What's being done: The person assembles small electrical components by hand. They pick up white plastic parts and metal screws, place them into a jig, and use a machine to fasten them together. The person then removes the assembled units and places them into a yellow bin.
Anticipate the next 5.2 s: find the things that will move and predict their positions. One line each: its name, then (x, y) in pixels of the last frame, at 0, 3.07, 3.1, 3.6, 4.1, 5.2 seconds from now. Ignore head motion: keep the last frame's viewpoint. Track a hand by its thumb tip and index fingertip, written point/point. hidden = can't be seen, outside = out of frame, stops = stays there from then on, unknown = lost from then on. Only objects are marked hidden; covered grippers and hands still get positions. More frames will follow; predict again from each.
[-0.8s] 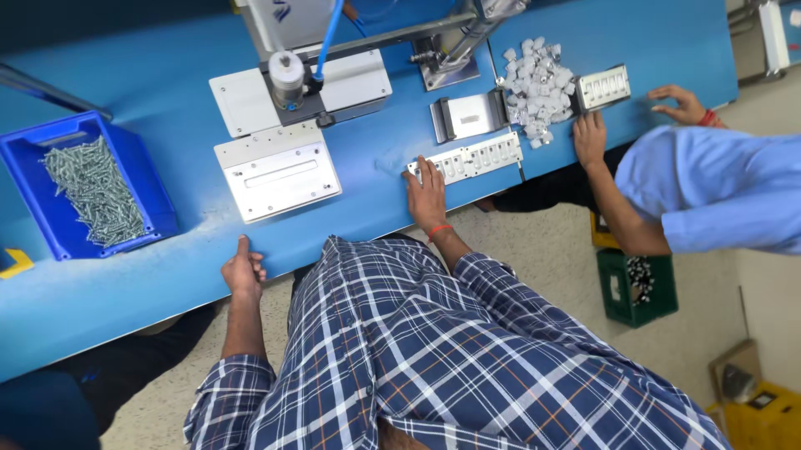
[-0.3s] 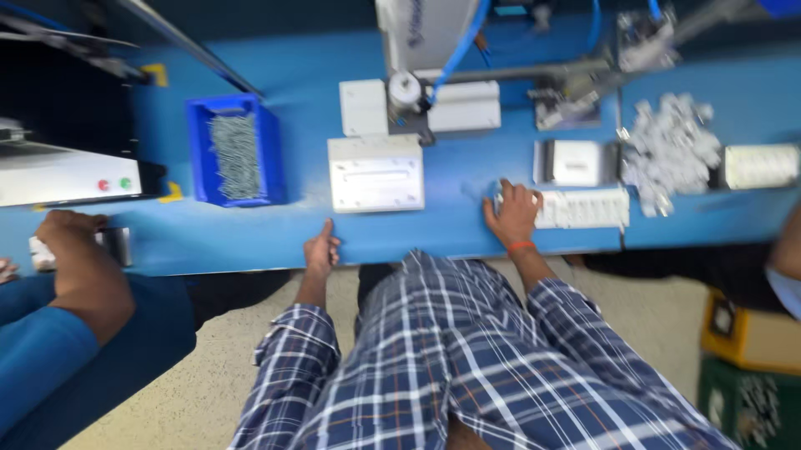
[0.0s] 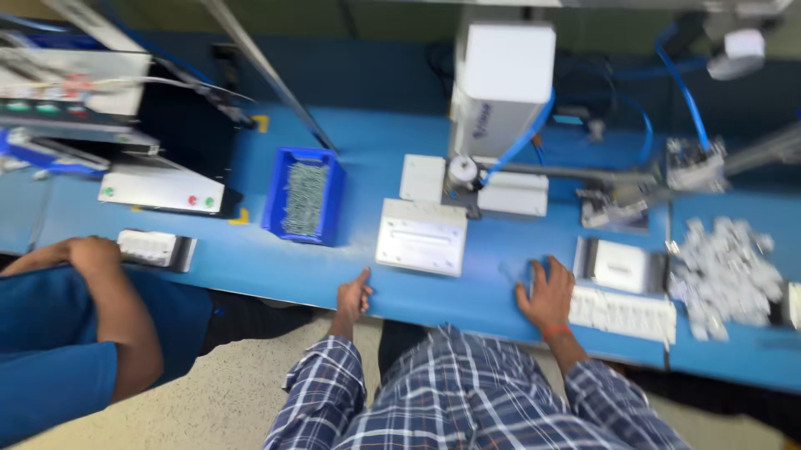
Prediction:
left hand: (368, 267)/(369, 290) (372, 280)/(375, 302) (371, 279)/(374, 302) (364, 273)/(366, 296) (349, 290)/(362, 309) (366, 338)/(367, 360)

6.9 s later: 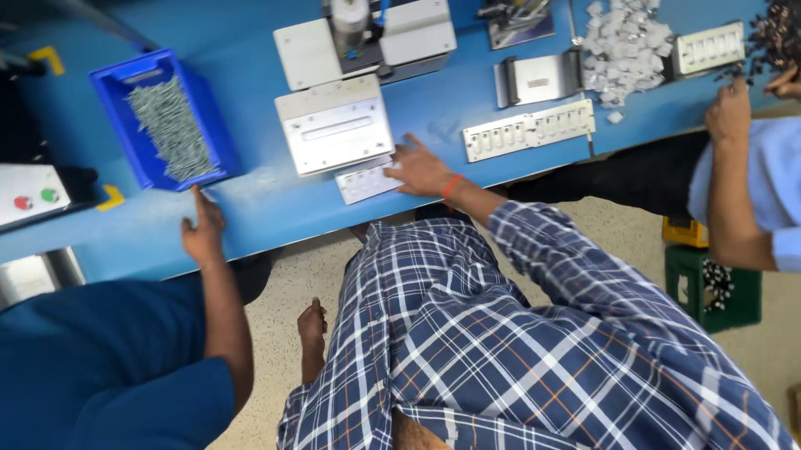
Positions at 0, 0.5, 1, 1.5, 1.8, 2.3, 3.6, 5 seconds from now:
flat metal slotted plate: (370, 181) (444, 147) (451, 141) stops
left hand: (201, 229)/(219, 201) (312, 243)/(316, 254) (345, 254)/(352, 272) (329, 232)/(331, 252) (327, 236)/(330, 256) (329, 241)/(337, 253) stops
right hand: (397, 191)/(385, 172) (451, 170)/(444, 152) (455, 169)/(450, 150) (458, 168)/(455, 151) (458, 166)/(455, 148) (452, 163)/(449, 146) stops

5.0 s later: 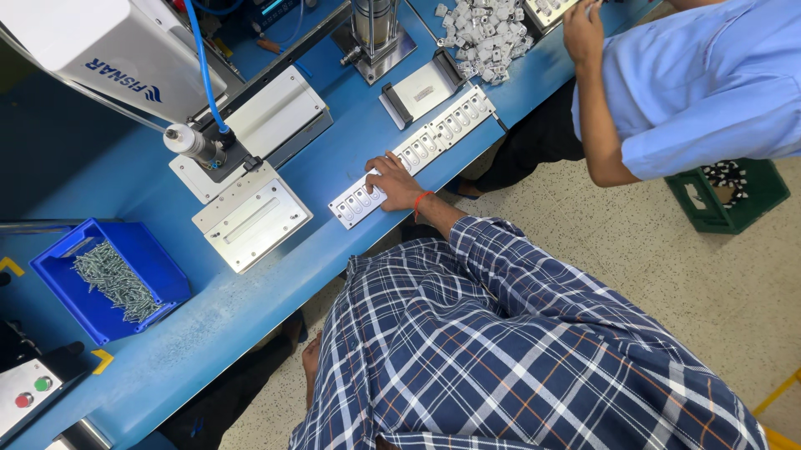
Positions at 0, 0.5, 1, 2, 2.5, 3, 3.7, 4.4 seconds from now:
left hand: (320, 326)/(331, 334) (320, 326)/(331, 335) (320, 325)/(332, 334) (322, 324)/(333, 334) (320, 324)/(331, 333) (222, 349)/(227, 335) (215, 320)/(251, 316) (215, 318)/(252, 314)

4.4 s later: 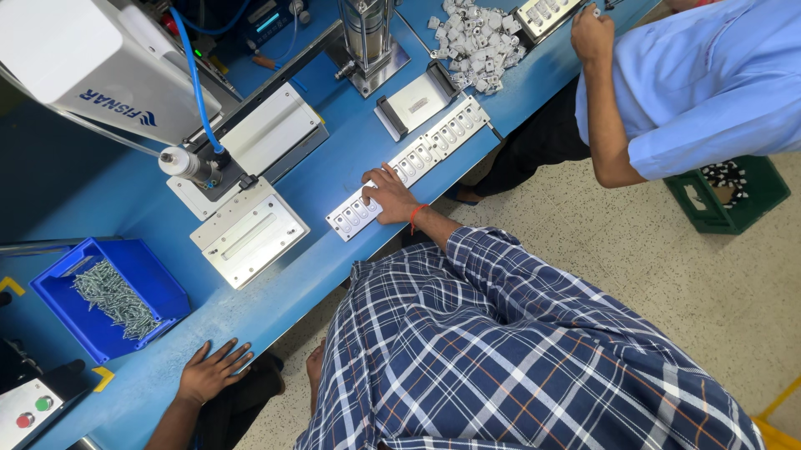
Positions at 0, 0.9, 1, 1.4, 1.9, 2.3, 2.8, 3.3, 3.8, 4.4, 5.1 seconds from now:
metal jig holding white plastic parts: (547, 14) (547, 14) (547, 14) (547, 14) (547, 14) (547, 14) (547, 14) (547, 14) (547, 14) (547, 14) (418, 95)
left hand: (213, 335)/(249, 330) (215, 334)/(251, 330) (216, 334)/(251, 330) (218, 335)/(254, 331) (217, 338)/(250, 334) (216, 339)/(249, 335) (219, 336)/(252, 332) (216, 342)/(246, 339) (220, 334)/(253, 329) (214, 340)/(247, 336) (320, 329)/(333, 340)
right hand: (384, 215)/(373, 206) (388, 220)/(377, 209) (389, 219)/(377, 209) (391, 221)/(378, 210) (391, 222)/(378, 211) (390, 222)/(377, 211) (391, 221)/(378, 211) (391, 220)/(376, 207) (389, 220)/(369, 196) (380, 187)/(364, 159) (423, 123)/(397, 80)

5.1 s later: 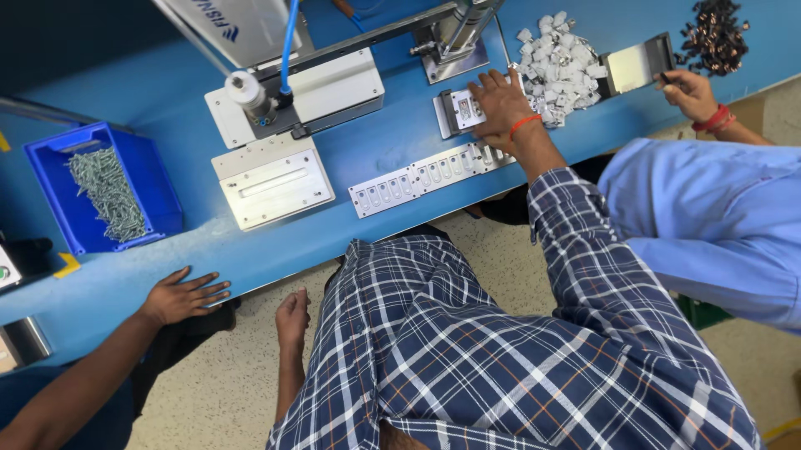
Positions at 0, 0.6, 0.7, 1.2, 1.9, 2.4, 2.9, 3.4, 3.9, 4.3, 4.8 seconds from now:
metal jig holding white plastic parts: (482, 106) (409, 149) (339, 187) (259, 199) stops
handful of metal screws: hidden hidden (279, 297) (269, 289) (273, 276) (272, 279) (275, 270) (282, 259) (274, 263) (279, 263) (281, 259)
left hand: (302, 290)/(310, 305) (269, 292)/(275, 290) (269, 287)/(273, 283) (273, 284)/(276, 274) (277, 273)/(280, 262) (279, 272)/(277, 267) (277, 260)/(280, 255) (283, 254)/(291, 247) (284, 257)/(289, 244) (295, 252)/(292, 243) (291, 248)/(291, 241)
right hand: (479, 135)/(472, 84) (404, 183)/(379, 138) (340, 217)/(316, 167) (273, 225)/(251, 177) (277, 234)/(248, 176) (308, 27)/(304, 11) (360, 104)/(357, 102) (371, 223)/(343, 206) (352, 217)/(348, 200) (284, 252)/(287, 240) (295, 242)/(296, 238)

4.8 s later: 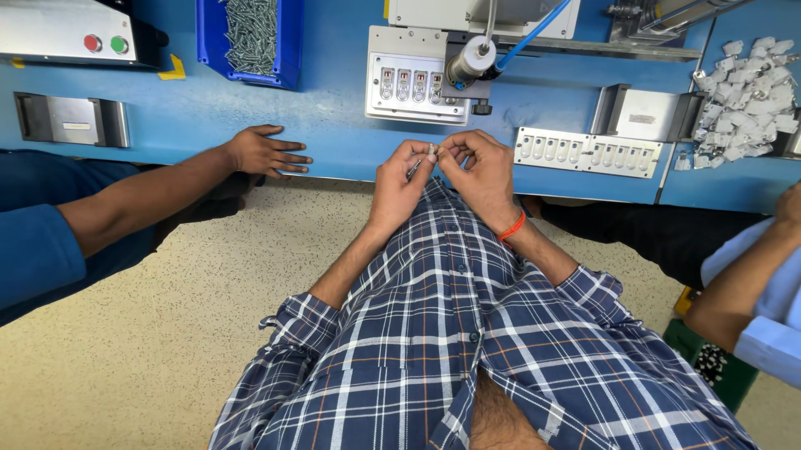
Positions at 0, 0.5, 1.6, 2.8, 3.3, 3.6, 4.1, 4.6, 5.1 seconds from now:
handful of metal screws: (414, 164) (405, 162) (417, 175) (408, 174) (409, 176) (409, 177) (410, 178) (443, 162) (430, 157)
single metal screw: (434, 150) (465, 150) (508, 124) (517, 95) (500, 98) hidden hidden hidden hidden
single metal screw: hidden hidden hidden (426, 166) (433, 164) (436, 164) (437, 166) (477, 158) (505, 104)
left hand: (431, 157)/(432, 150) (426, 154)/(432, 149) (444, 180)/(439, 177) (436, 170)/(428, 170) (438, 172)/(434, 166) (439, 173)/(436, 167) (439, 173)/(437, 167) (474, 164)/(474, 158) (451, 147)/(461, 148)
right hand: (443, 153)/(445, 149) (482, 150)/(483, 146) (507, 150)/(515, 139) (524, 97)/(528, 95) (505, 99)/(509, 95) (504, 100)/(507, 97) (505, 98)/(509, 98) (491, 165)/(488, 156) (509, 107)/(513, 99)

